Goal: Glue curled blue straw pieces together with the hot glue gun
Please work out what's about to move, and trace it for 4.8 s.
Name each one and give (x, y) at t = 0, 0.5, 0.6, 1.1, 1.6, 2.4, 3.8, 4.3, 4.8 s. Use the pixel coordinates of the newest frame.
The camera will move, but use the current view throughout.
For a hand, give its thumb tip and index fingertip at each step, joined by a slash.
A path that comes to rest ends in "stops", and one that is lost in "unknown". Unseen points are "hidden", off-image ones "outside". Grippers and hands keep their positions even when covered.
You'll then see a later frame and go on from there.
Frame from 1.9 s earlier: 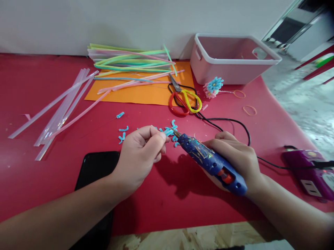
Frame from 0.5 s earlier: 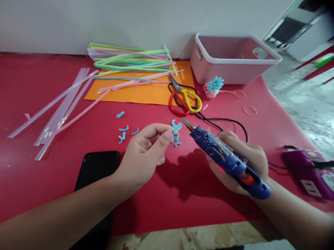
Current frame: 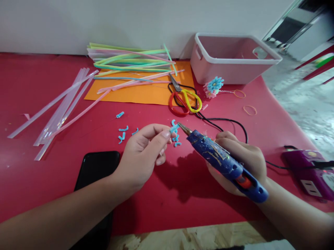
blue hot glue gun: (223, 162) (223, 162) (223, 162) (221, 164) (218, 164) (216, 165) (213, 167) (212, 168) (226, 161)
curled blue straw piece: (174, 128) (176, 129) (175, 130) (173, 130) (172, 131) (171, 132) (172, 135) (172, 136) (179, 133)
left hand: (173, 131)/(171, 138) (173, 133)/(171, 140) (172, 132)/(171, 139) (167, 132)/(166, 142) (166, 133)/(164, 144) (164, 136)/(159, 149) (165, 137)/(161, 149) (166, 137)/(162, 149) (175, 134)/(173, 141)
right hand: (207, 162)/(213, 161) (206, 161)/(212, 160) (206, 162)/(213, 160) (204, 163)/(212, 162) (205, 162)/(209, 162) (204, 163)/(205, 158) (204, 166)/(203, 160) (204, 168)/(203, 160) (209, 157)/(216, 159)

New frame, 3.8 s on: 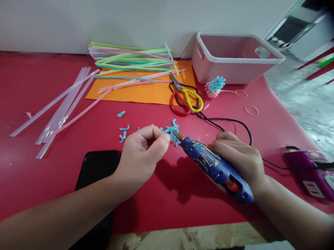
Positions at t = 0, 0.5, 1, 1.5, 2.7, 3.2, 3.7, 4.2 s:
blue hot glue gun: (214, 167) (213, 168) (227, 161) (227, 164) (235, 178) (235, 178) (235, 180) (234, 177)
curled blue straw piece: (173, 135) (173, 136) (181, 132) (179, 131) (181, 139) (182, 141) (181, 143) (184, 145)
left hand: (166, 136)/(162, 148) (167, 136)/(163, 148) (176, 134)/(174, 141) (177, 132)/(175, 141) (186, 137)/(179, 145) (185, 138)/(180, 145) (187, 141)/(178, 147) (184, 140)/(179, 149)
right hand: (205, 166)/(204, 159) (205, 168)/(204, 160) (210, 157)/(217, 159) (209, 164)/(217, 163) (213, 164)/(215, 166) (214, 164)/(215, 167) (213, 168)/(218, 172) (214, 163)/(216, 167)

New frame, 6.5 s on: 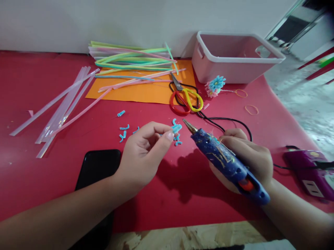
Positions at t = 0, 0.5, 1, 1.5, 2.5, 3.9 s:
blue hot glue gun: (226, 162) (224, 166) (219, 171) (224, 170) (235, 173) (228, 162)
curled blue straw piece: (177, 128) (178, 130) (181, 130) (182, 132) (182, 135) (182, 129)
left hand: (171, 133)/(172, 140) (174, 132)/(176, 139) (175, 132)/(178, 137) (179, 134)/(178, 139) (184, 139)/(176, 150) (179, 134)/(178, 138)

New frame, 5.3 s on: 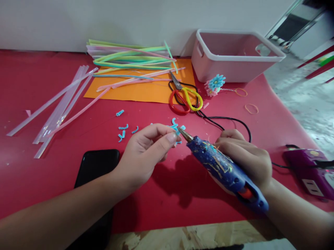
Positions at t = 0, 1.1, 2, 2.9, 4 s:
blue hot glue gun: (223, 169) (228, 145) (228, 144) (231, 153) (235, 150)
right hand: (213, 160)/(212, 161) (208, 147)/(215, 146) (209, 147)/(216, 148) (208, 153)/(210, 149) (206, 156)/(208, 153)

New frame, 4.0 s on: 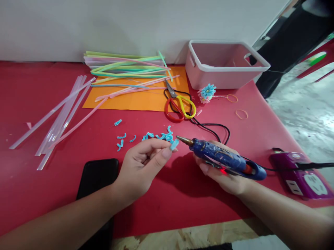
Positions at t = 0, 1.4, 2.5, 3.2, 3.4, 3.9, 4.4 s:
blue hot glue gun: (223, 158) (217, 146) (213, 150) (210, 151) (210, 153) (210, 156) (208, 156)
curled blue straw piece: (174, 144) (163, 134) (166, 139) (165, 138) stops
left hand: (172, 148)/(170, 153) (159, 139)/(161, 141) (161, 143)/(164, 147) (159, 143)/(163, 148) (160, 142)/(164, 147) (159, 141)/(162, 148) (159, 140)/(161, 148)
right hand: (198, 163)/(200, 161) (192, 156)/(194, 155) (191, 158)/(197, 158) (191, 158)/(194, 157) (191, 159)/(195, 158) (191, 158)/(194, 157) (191, 158)/(195, 159)

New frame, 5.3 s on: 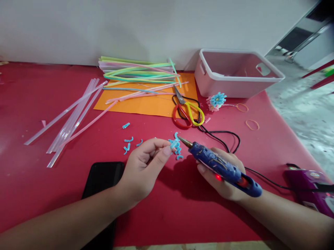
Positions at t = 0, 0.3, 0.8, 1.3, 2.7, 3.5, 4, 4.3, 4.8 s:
blue hot glue gun: (220, 166) (218, 167) (218, 169) (218, 167) (211, 170) (212, 170) (225, 165) (223, 167) (224, 168)
left hand: (169, 146)/(172, 154) (171, 147)/(172, 155) (170, 149)/(171, 158) (169, 147)/(171, 158) (167, 147)/(165, 159) (168, 146)/(168, 157) (177, 152)/(174, 155) (174, 151)/(174, 154) (175, 152)/(174, 159)
right hand: (199, 166)/(204, 169) (199, 167)/(204, 171) (199, 169)/(206, 173) (199, 168)/(207, 172) (196, 173)/(199, 171) (197, 172)/(200, 172) (200, 168)/(203, 171) stops

